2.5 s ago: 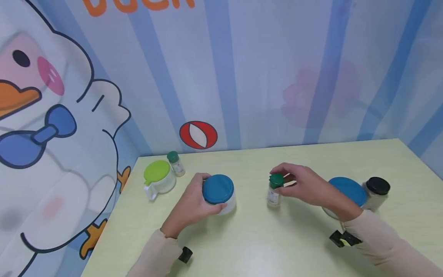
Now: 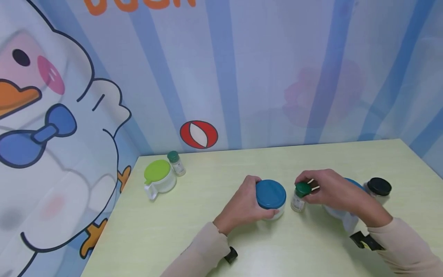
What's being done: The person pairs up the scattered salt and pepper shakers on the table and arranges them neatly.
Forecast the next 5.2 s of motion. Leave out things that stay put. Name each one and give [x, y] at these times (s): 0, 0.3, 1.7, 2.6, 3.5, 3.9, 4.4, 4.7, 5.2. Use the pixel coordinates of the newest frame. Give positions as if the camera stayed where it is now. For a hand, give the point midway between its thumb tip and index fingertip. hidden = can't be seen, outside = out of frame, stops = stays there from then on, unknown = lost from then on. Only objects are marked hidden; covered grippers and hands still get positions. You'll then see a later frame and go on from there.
white seasoning pot with blue lid: [271, 199] [270, 199] [267, 200] [268, 200] [272, 199] [275, 199] [279, 199] stops

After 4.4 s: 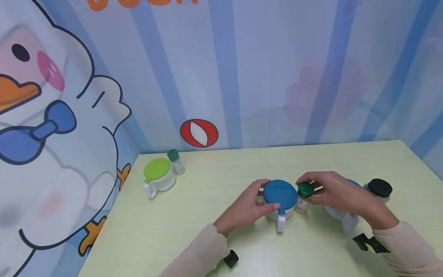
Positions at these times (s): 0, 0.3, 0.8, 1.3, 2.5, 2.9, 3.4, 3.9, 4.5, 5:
left hand: [271, 187] [271, 187] [270, 187] [257, 182] [221, 167] [206, 164] [188, 161] [174, 161] [166, 160] [162, 162]
right hand: [294, 188] [294, 188] [293, 188] [285, 180] [246, 164] [230, 160] [210, 159] [198, 158] [188, 151] [184, 150]

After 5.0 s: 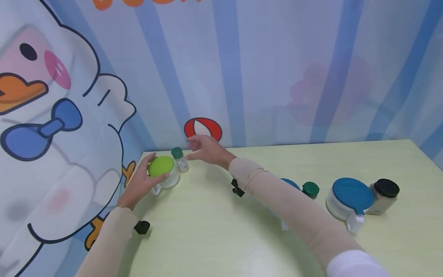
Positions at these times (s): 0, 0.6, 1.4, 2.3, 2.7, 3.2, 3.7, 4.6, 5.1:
white seasoning pot with lime green lid: [163, 172] [166, 173] [172, 177] [173, 182] [174, 182] [175, 183] [176, 185] [178, 187] [185, 190]
small shaker with green cap: [180, 159] [180, 159] [182, 161] [191, 162] [193, 165] [198, 171] [203, 176] [211, 182] [222, 186]
left hand: [166, 160] [168, 165] [171, 169] [170, 176] [173, 177] [177, 177] [178, 179] [180, 181] [186, 183]
right hand: [188, 148] [184, 150] [181, 154] [189, 157] [190, 158] [194, 164] [200, 169] [208, 175] [218, 178]

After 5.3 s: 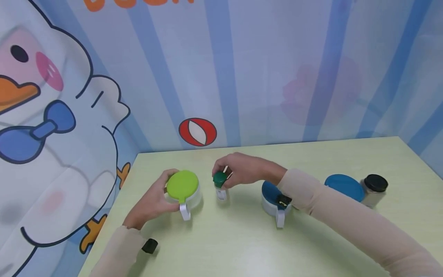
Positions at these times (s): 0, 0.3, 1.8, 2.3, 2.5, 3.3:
white seasoning pot with lime green lid: [184, 190] [190, 193] [221, 204] [226, 204] stops
small shaker with green cap: [221, 187] [225, 193] [249, 196] stops
left hand: [186, 184] [191, 187] [219, 197] [224, 197] stops
right hand: [217, 180] [222, 186] [244, 189] stops

